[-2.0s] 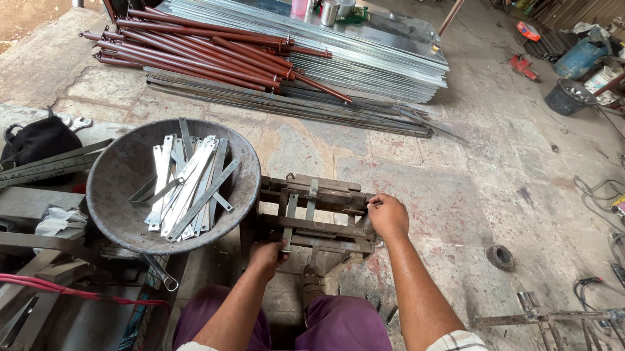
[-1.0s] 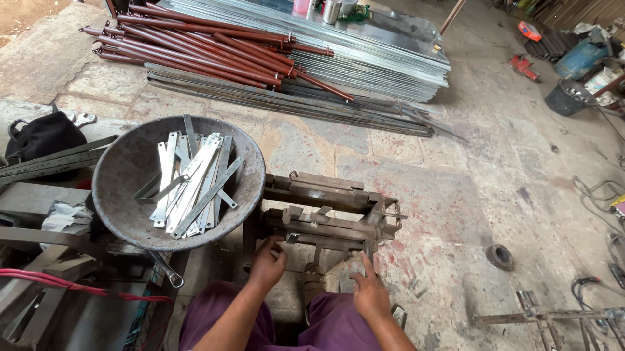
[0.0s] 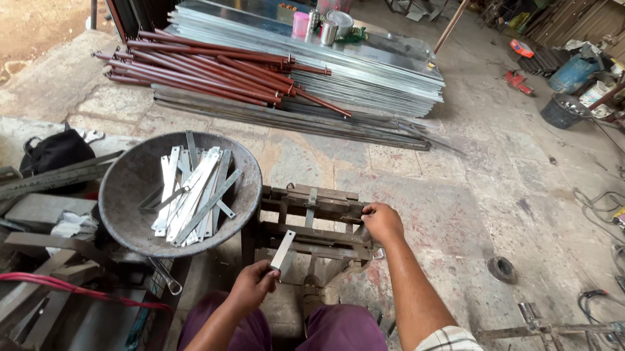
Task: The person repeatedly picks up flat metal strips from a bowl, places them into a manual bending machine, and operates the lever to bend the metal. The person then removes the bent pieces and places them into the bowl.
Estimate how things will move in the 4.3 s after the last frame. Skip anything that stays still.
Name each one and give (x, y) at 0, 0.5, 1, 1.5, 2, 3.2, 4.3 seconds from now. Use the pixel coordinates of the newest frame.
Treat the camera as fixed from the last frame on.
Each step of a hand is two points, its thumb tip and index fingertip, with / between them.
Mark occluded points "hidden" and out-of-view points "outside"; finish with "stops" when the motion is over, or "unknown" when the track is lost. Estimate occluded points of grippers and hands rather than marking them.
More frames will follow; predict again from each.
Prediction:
flat metal strip with end holes: (208, 207) (208, 207) (216, 201) (282, 263) (282, 260) (285, 241) (284, 248)
left hand: (280, 274)/(281, 275) (337, 289)/(341, 271) (207, 217)/(208, 217) (279, 279)/(281, 274) (280, 285)/(279, 279) (283, 256)/(281, 253) (287, 260)/(286, 258)

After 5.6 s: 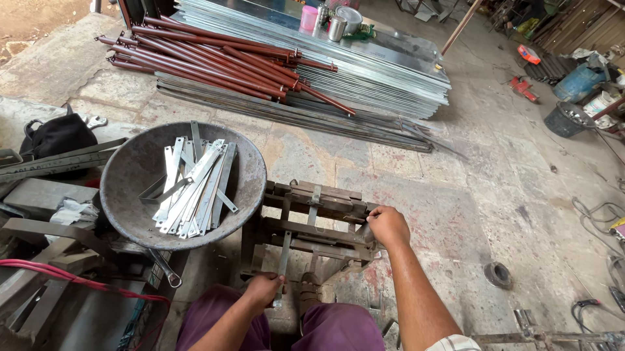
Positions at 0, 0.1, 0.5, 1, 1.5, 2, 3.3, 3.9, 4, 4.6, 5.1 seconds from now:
flat metal strip with end holes: (283, 265) (283, 265) (280, 251) (291, 229) (290, 229) (291, 228) (290, 252) hidden hidden hidden hidden
flat metal strip with end holes: hidden hidden hidden hidden hidden hidden hidden hidden (206, 176) (259, 197) (285, 264)
left hand: (282, 276)/(286, 284) (282, 275)/(286, 284) (280, 263)/(284, 265) (289, 244)/(285, 246) (286, 245)/(283, 246) (287, 244)/(284, 247) (292, 268)/(289, 271) (269, 224)/(268, 218) (222, 201)/(215, 195) (246, 233)/(251, 230) (279, 286)/(277, 283)

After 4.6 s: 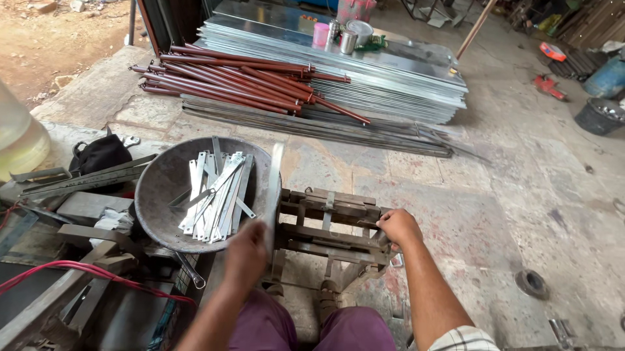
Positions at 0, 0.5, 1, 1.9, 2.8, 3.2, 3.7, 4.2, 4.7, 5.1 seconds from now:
flat metal strip with end holes: (272, 203) (301, 269) (304, 248) (304, 263) (264, 246) (303, 260) (308, 234) (306, 232) (308, 230) (307, 241)
bending machine lever: (380, 232) (380, 232) (380, 231) (385, 266) (378, 228) (380, 229) (380, 228) (378, 228) (383, 235) (385, 270)
left hand: (261, 236)/(265, 233) (295, 290)/(294, 287) (302, 262)/(301, 253) (296, 265)/(305, 244) (266, 272)/(267, 255) (298, 275)/(300, 280) (302, 252)/(303, 253) (300, 251)/(301, 253) (300, 252)/(302, 254) (297, 258)/(296, 250)
right hand: (379, 223)/(381, 224) (378, 222)/(381, 223) (378, 222)/(382, 223) (378, 278)/(375, 271) (380, 219)/(381, 218) (382, 219)/(382, 220) (380, 220)/(382, 222) (380, 220)/(382, 222) (382, 241)/(383, 242) (371, 291)/(370, 282)

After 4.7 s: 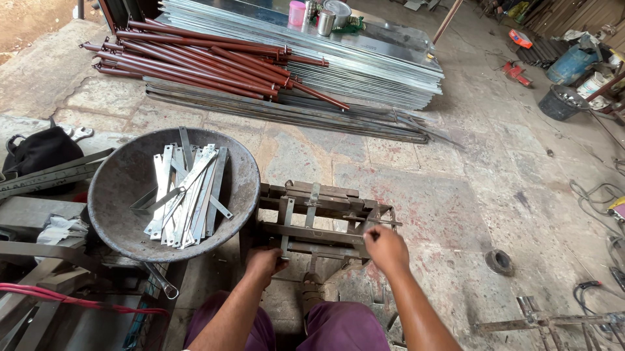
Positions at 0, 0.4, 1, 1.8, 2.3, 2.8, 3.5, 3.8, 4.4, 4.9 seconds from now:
flat metal strip with end holes: (287, 226) (287, 239) (288, 241) hidden hidden hidden hidden hidden hidden hidden
flat metal strip with end holes: hidden hidden hidden hidden hidden hidden (172, 191) (280, 270) (282, 288) (282, 253)
dark bent metal brackets: (156, 201) (156, 201) (156, 201) (156, 201) (138, 192) (25, 215) stops
bending machine lever: (366, 231) (368, 266) (362, 230) (364, 228) stops
left hand: (280, 250)/(281, 252) (277, 258)/(276, 249) (282, 261)/(281, 260) (272, 236)/(281, 227) (136, 210)/(134, 210) (112, 204)/(94, 200) (165, 214)/(166, 213) (263, 294)/(268, 291) (271, 314)/(273, 309) (276, 283)/(276, 273)
right hand: (365, 237)/(366, 238) (355, 288)/(353, 278) (360, 224)/(362, 222) (363, 217)/(365, 216) stops

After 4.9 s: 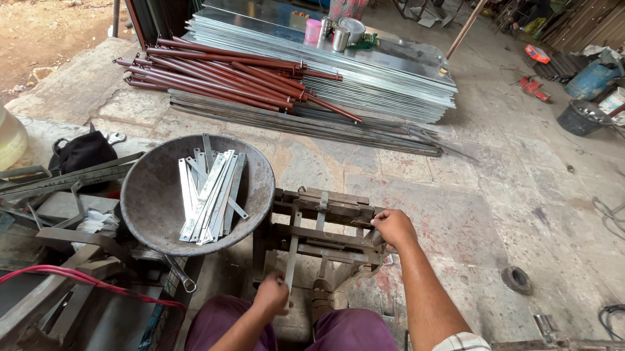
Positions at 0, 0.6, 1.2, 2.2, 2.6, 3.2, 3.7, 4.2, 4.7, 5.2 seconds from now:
flat metal strip with end holes: (292, 257) (295, 249) (296, 247) (292, 255) (276, 261) (298, 238) (297, 233) stops
bending machine lever: (374, 231) (371, 231) (376, 248) (372, 230) (372, 229) (371, 230) (370, 230) (369, 230) (377, 254) (376, 230)
left hand: (286, 286)/(286, 277) (286, 279)/(291, 253) (286, 272)/(290, 261) (295, 273)/(287, 270) (276, 283)/(279, 279) (295, 256)/(295, 260) (295, 247)/(292, 249) (294, 247)/(291, 247) (283, 247)/(282, 253) (297, 254)/(295, 244)
right hand: (373, 221)/(375, 222) (371, 221)/(373, 222) (372, 262)/(372, 260) (371, 222)/(374, 220) (372, 219)/(374, 218) (372, 221)/(375, 220) (370, 220)/(374, 219) (371, 221)/(374, 220) (367, 271)/(371, 257) (379, 234)/(381, 233)

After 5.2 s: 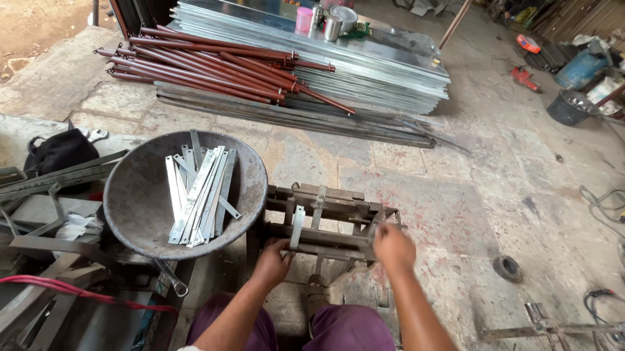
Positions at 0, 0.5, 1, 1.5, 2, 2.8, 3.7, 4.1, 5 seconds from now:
flat metal strip with end holes: (296, 230) (306, 263) hidden hidden hidden hidden hidden hidden hidden
flat metal strip with end holes: hidden hidden hidden (201, 185) (264, 245) (291, 251) (294, 245) (293, 254) (290, 253)
bending machine lever: (374, 227) (371, 226) (371, 227) (373, 226) (373, 225) (372, 226) (374, 230) (371, 263) (371, 223)
left hand: (293, 253)/(291, 243) (297, 288)/(302, 283) (283, 238)/(289, 227) (189, 210)/(188, 206) (263, 271)/(267, 266) (288, 264)/(289, 257) (292, 258)/(293, 253) (279, 251)/(281, 243) (293, 268)/(289, 261)
right hand: (377, 232)/(379, 231) (372, 215)/(375, 212) (372, 215)/(375, 213) (373, 213)/(375, 213) (372, 212)/(375, 211) (373, 212)/(375, 212) (374, 238)/(374, 236) (364, 284)/(357, 276) (376, 211)/(377, 206)

